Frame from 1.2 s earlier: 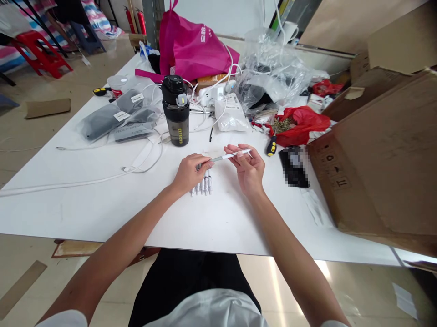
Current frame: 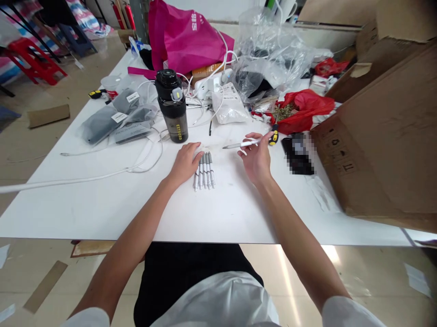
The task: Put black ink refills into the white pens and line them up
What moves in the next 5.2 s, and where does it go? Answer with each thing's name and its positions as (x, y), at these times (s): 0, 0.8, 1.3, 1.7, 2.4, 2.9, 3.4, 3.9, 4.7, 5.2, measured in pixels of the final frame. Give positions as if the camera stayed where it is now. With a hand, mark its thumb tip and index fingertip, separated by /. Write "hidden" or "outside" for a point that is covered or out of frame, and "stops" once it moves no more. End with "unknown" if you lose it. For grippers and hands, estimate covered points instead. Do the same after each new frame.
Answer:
white pen with grey grip: (241, 144) (216, 171) stops
white pen with grey grip: (197, 175) (197, 175) (197, 175) (197, 175) (197, 175) (197, 175) (197, 175) (197, 175) (199, 161) (225, 147)
left hand: (202, 152)/(203, 146) (208, 157)/(212, 151) (209, 160)/(214, 154) (210, 159)/(214, 155) (188, 135)/(197, 141) (183, 132)/(189, 139) (188, 135)/(189, 142) (201, 156)/(191, 165) (180, 135)/(179, 142) (205, 150)/(202, 146)
right hand: (273, 129)/(249, 140) (206, 187)/(212, 171) (212, 172)/(215, 171) (216, 170)/(213, 169) (242, 139)/(244, 154) (254, 135)/(261, 153) (252, 136)/(260, 152) (251, 135)/(260, 153) (251, 135)/(259, 154) (236, 141)/(227, 152)

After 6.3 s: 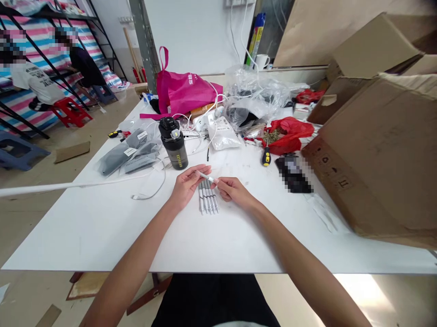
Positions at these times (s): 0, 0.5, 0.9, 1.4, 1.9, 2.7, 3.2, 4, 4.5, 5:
left hand: (202, 172)/(205, 167) (202, 171)/(200, 161) (201, 172)/(198, 161) (204, 173)/(202, 169) (206, 172)/(206, 172) (207, 173)/(205, 174) (199, 167)/(195, 173) (203, 169)/(200, 172) (194, 164)/(192, 168) (215, 180)/(211, 176)
right hand: (214, 179)/(213, 189) (217, 175)/(214, 184) (216, 177)/(214, 188) (217, 177)/(215, 187) (215, 178)/(214, 186) (215, 182)/(216, 181) (217, 180)/(214, 177) (217, 181)/(212, 179) (218, 180)/(215, 180) (214, 184)/(212, 181)

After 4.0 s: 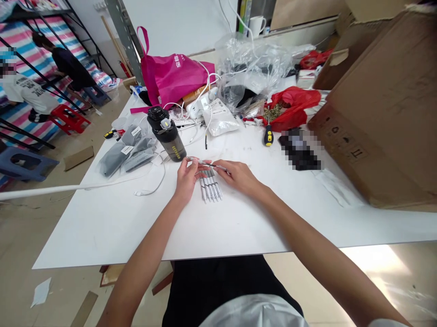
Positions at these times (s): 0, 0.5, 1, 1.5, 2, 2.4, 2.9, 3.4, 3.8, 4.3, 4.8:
left hand: (198, 158)/(197, 162) (189, 154)/(189, 159) (213, 168)/(209, 165) (215, 171)/(212, 168) (212, 169)/(210, 166) (211, 168)/(207, 165) (210, 168)/(207, 166) (210, 167)/(207, 165) (208, 166)/(206, 164) stops
right hand: (216, 168)/(211, 167) (217, 168)/(215, 168) (214, 173)/(211, 170) (214, 173)/(217, 172) (214, 172)/(215, 172) (214, 171)/(213, 168) (215, 169)/(215, 173) (215, 171)/(215, 171) (215, 169)/(216, 173) (215, 163)/(217, 174) (222, 157)/(221, 157)

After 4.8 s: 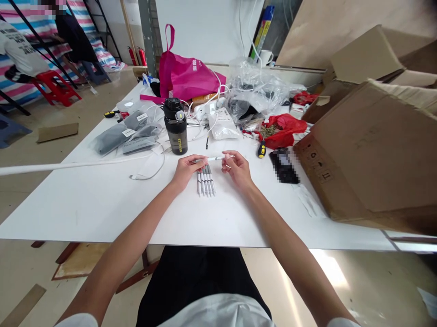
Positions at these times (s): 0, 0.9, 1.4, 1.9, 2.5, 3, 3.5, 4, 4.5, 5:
white pen with grey grip: (214, 159) (222, 161) (245, 160) (254, 165) (240, 157) (235, 172) (229, 177) (230, 179) (230, 177) (228, 173)
white pen with grey grip: (199, 183) (199, 183) (199, 183) (199, 183) (199, 183) (193, 181) (193, 167) (199, 158) (208, 155) (207, 158)
left hand: (208, 160)/(208, 159) (217, 169)/(215, 166) (204, 155)/(203, 158) (199, 153)/(201, 155) (201, 167)/(201, 163) (193, 166)/(198, 165) (195, 168)/(195, 164) (187, 143)/(189, 143) (193, 148)/(195, 146) (204, 154)/(205, 153)
right hand: (226, 155)/(223, 156) (224, 156)/(228, 161) (259, 141)/(250, 154) (270, 145)/(263, 163) (256, 139)/(243, 150) (236, 175)/(237, 174) (230, 181)/(234, 186) (226, 186)/(237, 189) (227, 184)/(233, 181) (213, 162)/(210, 165)

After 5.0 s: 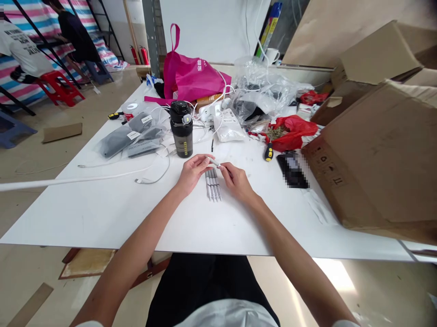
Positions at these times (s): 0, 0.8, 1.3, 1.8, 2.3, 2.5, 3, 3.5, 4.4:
white pen with grey grip: (215, 163) (222, 172) (223, 169) stops
left hand: (212, 159)/(213, 157) (216, 161)/(209, 163) (220, 167)/(219, 161) (217, 163)/(213, 165) (217, 161)/(211, 167) (219, 164)/(210, 168) (218, 164)/(211, 167) (219, 163)/(212, 166) (212, 157)/(204, 164)
right hand: (220, 167)/(217, 169) (219, 176)/(218, 176) (222, 174)/(220, 175) stops

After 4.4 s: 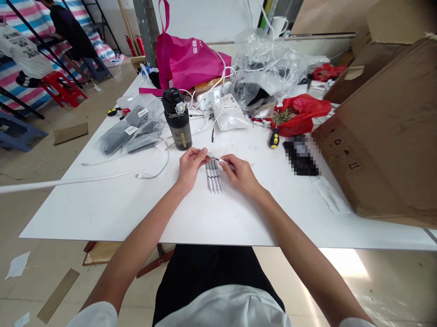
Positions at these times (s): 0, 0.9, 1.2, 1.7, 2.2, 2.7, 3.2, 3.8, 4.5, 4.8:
left hand: (208, 148)/(201, 156) (201, 144)/(197, 151) (192, 140)/(190, 148) (209, 147)/(203, 153) (218, 156)/(215, 156) (223, 164)/(219, 160) (221, 161)/(215, 160) (219, 158)/(216, 161) (221, 162)/(218, 161) (222, 162)/(218, 160)

